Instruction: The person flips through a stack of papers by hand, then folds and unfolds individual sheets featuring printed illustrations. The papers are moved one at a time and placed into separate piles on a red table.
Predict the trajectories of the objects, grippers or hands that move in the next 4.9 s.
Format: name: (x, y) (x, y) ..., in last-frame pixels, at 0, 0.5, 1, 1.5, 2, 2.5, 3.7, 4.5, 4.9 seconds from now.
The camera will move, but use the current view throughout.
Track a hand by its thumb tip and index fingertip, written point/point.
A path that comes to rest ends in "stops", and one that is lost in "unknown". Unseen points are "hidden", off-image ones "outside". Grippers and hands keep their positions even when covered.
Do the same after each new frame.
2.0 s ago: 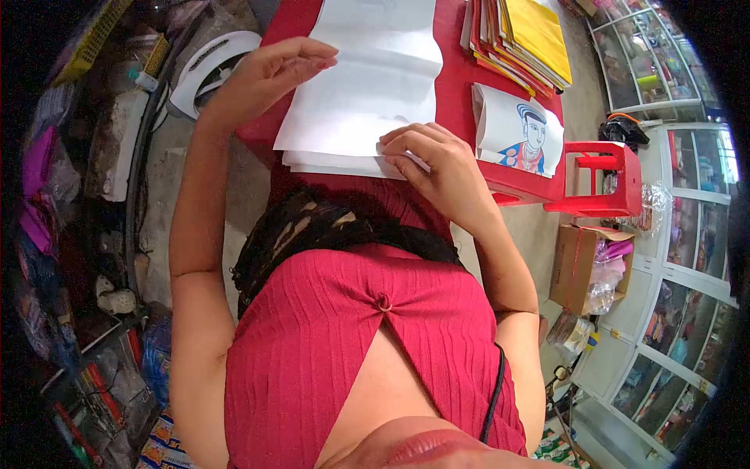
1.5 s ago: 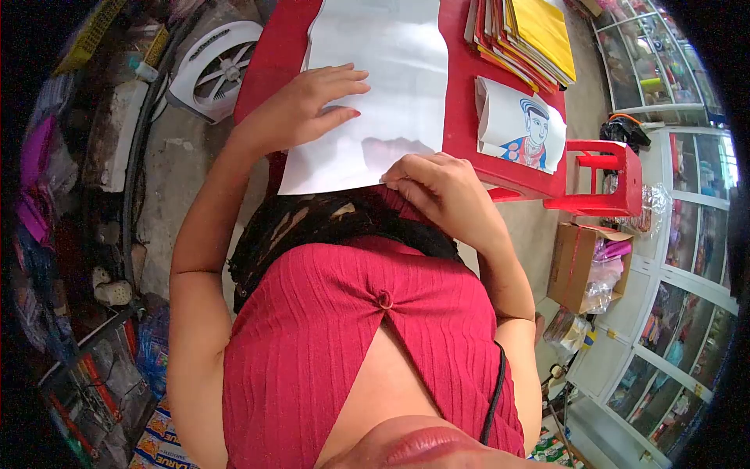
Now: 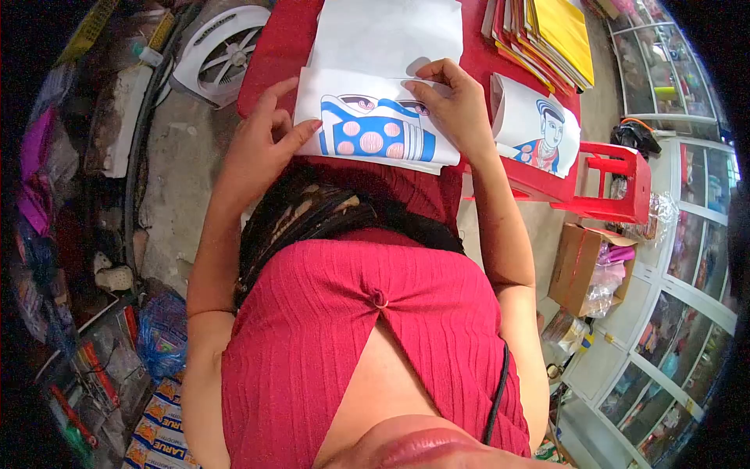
white paper sheet with printed blue figure: (377, 88) (379, 87) (379, 84) (382, 79) (384, 76) (386, 74) (378, 72) (386, 73) (384, 73)
left hand: (311, 121)/(297, 83) (378, 176)/(392, 127) (379, 160)/(387, 117) (357, 96)/(369, 25) (371, 91)/(368, 16) (394, 78)/(398, 1) (350, 103)/(366, 14) (345, 99)/(365, 65) (348, 105)/(365, 68)
right hand: (411, 85)/(420, 75) (414, 80)/(424, 71) (437, 80)/(448, 66) (444, 83)/(445, 79) (445, 89)/(439, 75) (445, 96)/(442, 83) (420, 104)/(438, 67) (422, 111)/(440, 68) (423, 112)/(443, 69)

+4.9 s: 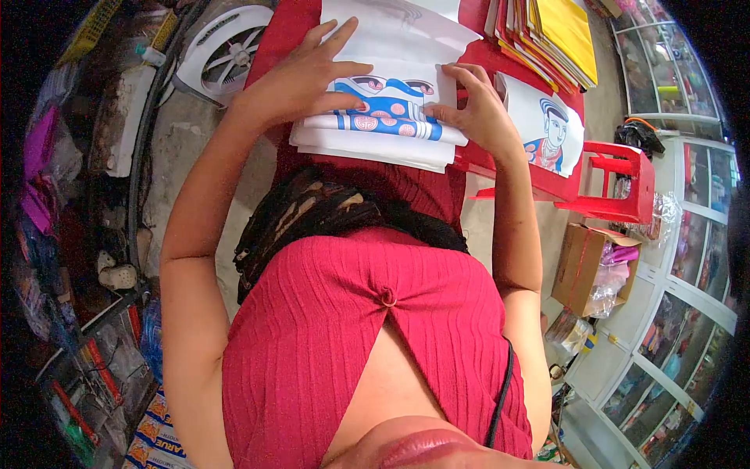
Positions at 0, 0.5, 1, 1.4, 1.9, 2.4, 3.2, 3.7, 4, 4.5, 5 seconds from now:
white paper sheet with printed blue figure: (387, 73) (388, 76) (384, 84) (387, 92) (383, 95) (384, 100) (377, 93) (379, 103) stops
left hand: (351, 104)/(367, 68) (350, 102)/(367, 65) (351, 99)/(368, 63) (355, 105)/(366, 69) (363, 139)/(366, 79) (344, 154)/(356, 86) (359, 138)/(363, 78) (358, 116)/(363, 85) (337, 117)/(347, 76) (314, 109)/(317, 76) (307, 105)/(316, 77)
right hand: (426, 111)/(445, 68) (427, 114)/(451, 81) (418, 124)/(418, 96) (394, 165)/(381, 133) (408, 171)/(386, 139) (456, 184)/(441, 156) (420, 42)/(420, 31) (423, 87)/(422, 75) (404, 142)/(401, 129) (419, 155)/(397, 132) (415, 158)/(397, 133)

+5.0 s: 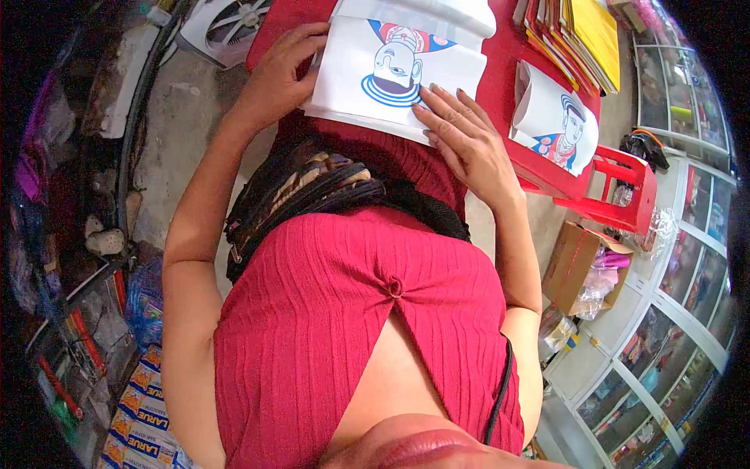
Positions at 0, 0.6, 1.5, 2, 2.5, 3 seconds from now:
left hand: (319, 66)/(332, 38) (329, 59)/(324, 32) (369, 76)/(378, 45) (398, 100)/(407, 49) (396, 106)/(406, 44) (388, 117)/(369, 20)
right hand: (431, 134)/(415, 105) (426, 130)/(416, 107) (425, 131)/(415, 108) (426, 132)/(415, 109) (412, 77)/(416, 42) (433, 91)/(481, 61)

